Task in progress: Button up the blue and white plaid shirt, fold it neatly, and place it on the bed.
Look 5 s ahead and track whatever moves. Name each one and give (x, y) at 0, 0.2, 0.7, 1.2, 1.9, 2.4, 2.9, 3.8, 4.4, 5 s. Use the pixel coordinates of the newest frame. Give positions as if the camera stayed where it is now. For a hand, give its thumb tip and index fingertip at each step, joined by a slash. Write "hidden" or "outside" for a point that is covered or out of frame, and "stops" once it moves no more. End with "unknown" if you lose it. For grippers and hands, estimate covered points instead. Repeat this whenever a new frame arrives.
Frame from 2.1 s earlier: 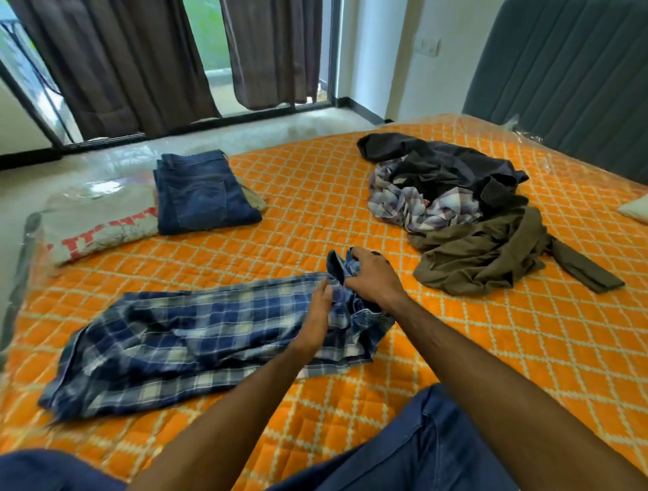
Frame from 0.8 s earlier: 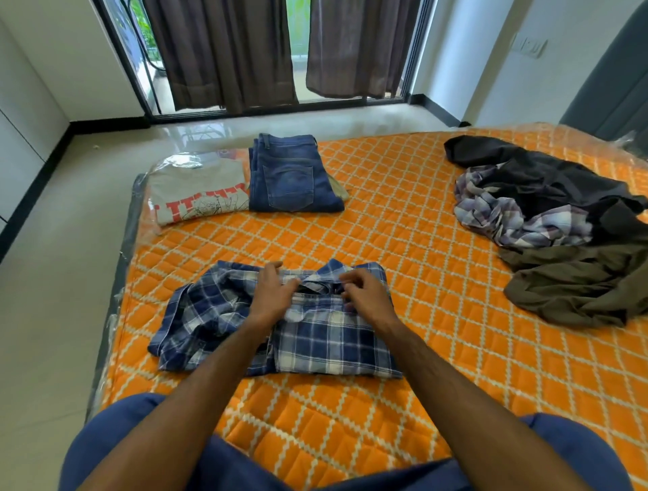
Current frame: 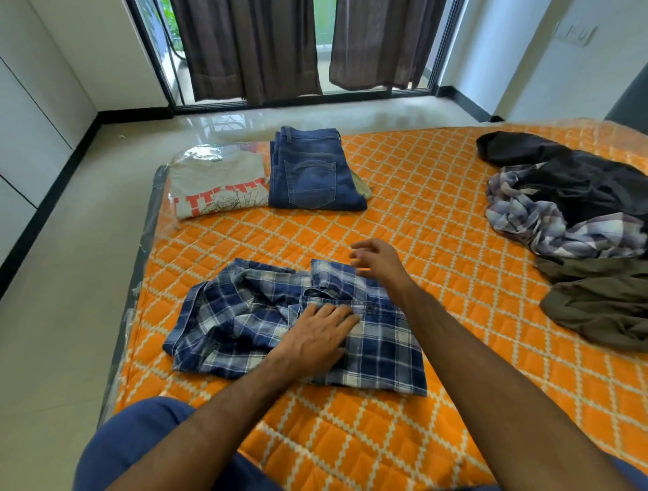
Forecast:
blue and white plaid shirt: (294, 324) (294, 325) (305, 326) (308, 330) (365, 329) (320, 333) (319, 332) (372, 283) (377, 319) (376, 322)
left hand: (348, 349)/(358, 315) (361, 318)/(363, 291) (323, 276)/(316, 279) (340, 287)/(341, 266) (408, 323)/(390, 295) (271, 268)/(291, 294) (280, 284)/(273, 266) (362, 256)/(350, 244) (306, 338)/(321, 335) (334, 316)/(320, 321)
right hand: (356, 253)/(352, 249) (395, 288)/(412, 278) (393, 308)/(408, 305) (394, 318)/(398, 311) (437, 266)/(442, 247) (286, 296)/(295, 276) (348, 308)/(380, 297) (378, 260)/(369, 233) (394, 375)/(364, 344) (409, 325)/(432, 319)

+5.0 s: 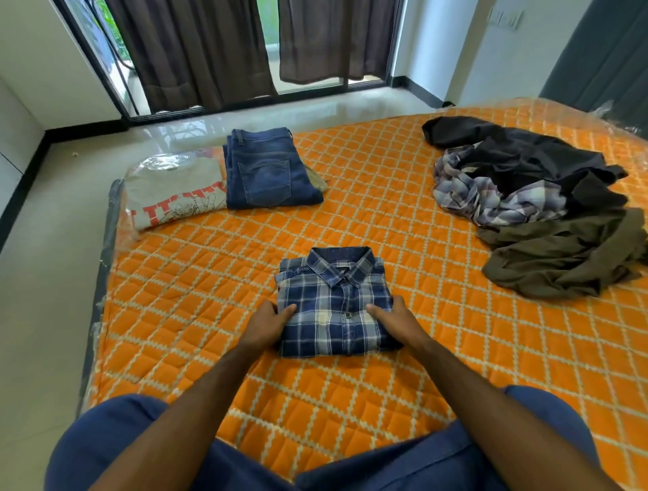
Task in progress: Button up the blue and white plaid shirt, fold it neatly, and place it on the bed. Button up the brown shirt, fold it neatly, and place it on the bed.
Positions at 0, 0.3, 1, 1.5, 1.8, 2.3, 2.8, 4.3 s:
blue and white plaid shirt: (334, 304) (338, 303) (355, 151) (345, 161) (345, 160) (347, 165) stops
brown long-sleeved shirt: (565, 253) (565, 253) (565, 253) (565, 253) (565, 253) (565, 253) (565, 253) (403, 311)
left hand: (294, 303)/(282, 310) (310, 282)/(303, 288) (329, 153)/(320, 147) (343, 173)/(332, 164) (343, 177)/(332, 166) (357, 205)/(345, 189) (413, 255)/(406, 237) (324, 309)/(318, 300)
right hand: (364, 302)/(387, 295) (360, 303)/(371, 293) (376, 147)/(381, 138) (367, 166)/(375, 158) (367, 163)/(373, 156) (381, 201)/(395, 187) (452, 267)/(459, 251) (457, 306)/(474, 286)

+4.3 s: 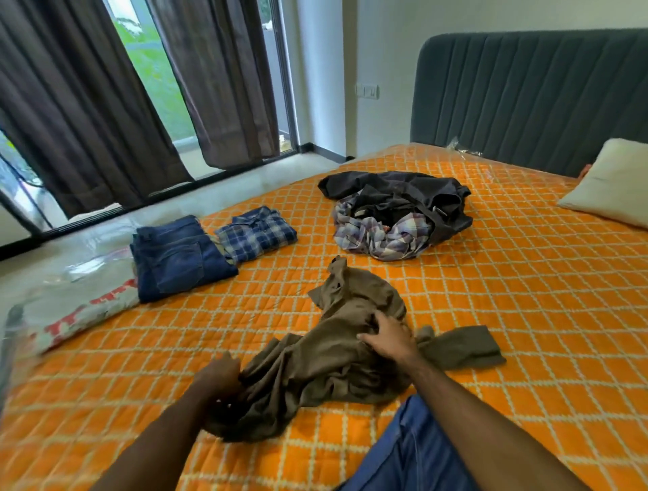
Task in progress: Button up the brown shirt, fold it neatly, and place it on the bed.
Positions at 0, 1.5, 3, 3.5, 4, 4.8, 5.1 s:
brown long-sleeved shirt: (329, 354) (281, 362) (227, 268) (239, 289) (222, 306) (223, 319) (223, 325)
left hand: (242, 378)/(237, 370) (212, 293)/(215, 281) (77, 214)/(93, 222) (74, 224)/(107, 232) (97, 184)/(106, 201) (78, 242)/(73, 221) (63, 263)/(70, 228)
right hand: (358, 336)/(373, 314) (246, 285)/(230, 275) (243, 140)/(220, 126) (264, 193)/(253, 196) (251, 251)/(247, 254) (285, 260)/(285, 260) (292, 253)/(301, 263)

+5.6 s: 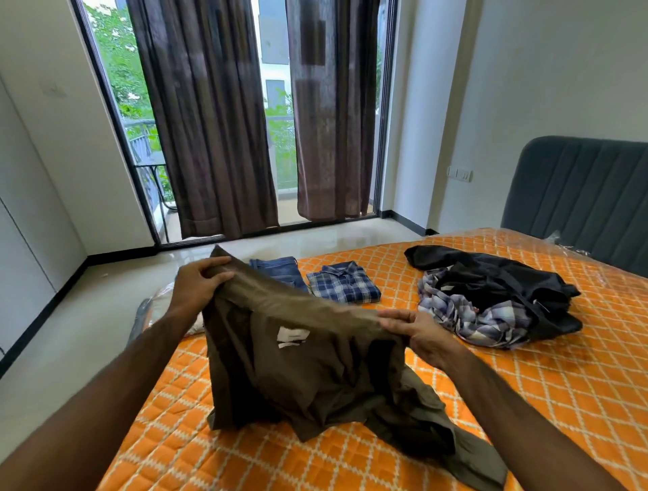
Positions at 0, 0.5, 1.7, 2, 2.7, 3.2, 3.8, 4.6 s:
brown long-sleeved shirt: (309, 359) (335, 353) (314, 372) (326, 394) (335, 167) (334, 168) (333, 182) (371, 217)
left hand: (234, 275)/(232, 258) (237, 294)/(233, 292) (214, 307)/(222, 314) (245, 353)/(245, 352) outside outside outside (262, 88)/(267, 101)
right hand: (378, 326)/(377, 319) (399, 273)/(401, 274) (388, 316)/(382, 317) (419, 361)/(405, 372) outside outside (341, 32)/(352, 9) (455, 12)/(449, 5)

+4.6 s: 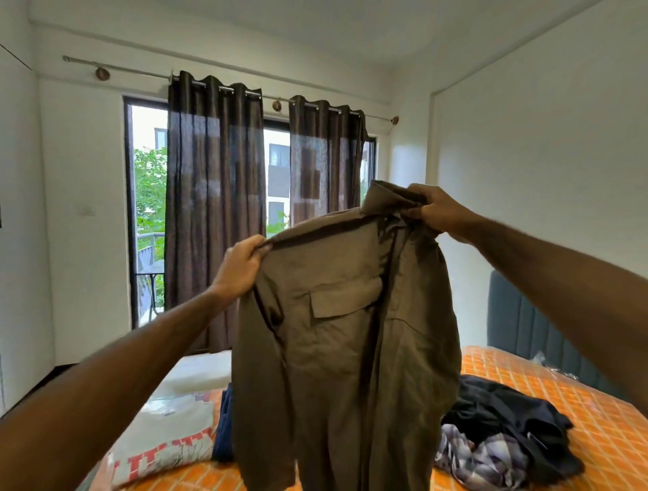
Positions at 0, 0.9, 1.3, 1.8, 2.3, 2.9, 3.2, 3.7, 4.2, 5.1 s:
brown long-sleeved shirt: (349, 349) (319, 474) outside outside outside outside outside outside outside outside
left hand: (267, 247)/(270, 255) (234, 374)/(238, 374) (229, 424)/(234, 421) (312, 488)/(315, 466) outside/(336, 478) outside/(337, 476) outside/(334, 478) outside/(335, 485) outside outside
right hand: (400, 210)/(396, 206) (372, 329)/(366, 327) (352, 404)/(343, 402) (355, 452)/(369, 441) (389, 489)/(383, 485) outside/(455, 480) outside outside outside outside

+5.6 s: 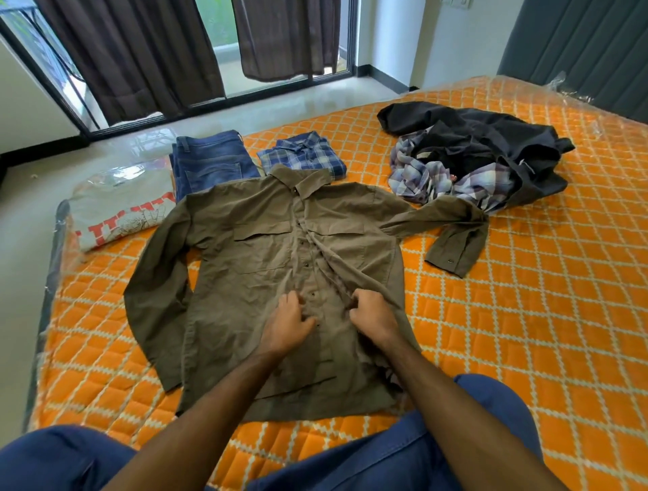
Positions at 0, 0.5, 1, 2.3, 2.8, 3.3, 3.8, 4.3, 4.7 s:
left hand: (315, 317)/(304, 306) (320, 326)/(302, 310) (307, 331)/(302, 331) (303, 304)/(301, 303) (313, 294)/(304, 294) (308, 295)/(305, 295) (306, 296)/(305, 296) (306, 298)/(304, 298) (309, 261)/(293, 257)
right hand: (354, 311)/(353, 308) (336, 331)/(335, 320) (319, 326)/(322, 320) (315, 294)/(326, 292) (320, 295)/(323, 291) (314, 295)/(316, 291) (315, 294)/(317, 291) (312, 293)/(312, 293) (315, 264)/(326, 261)

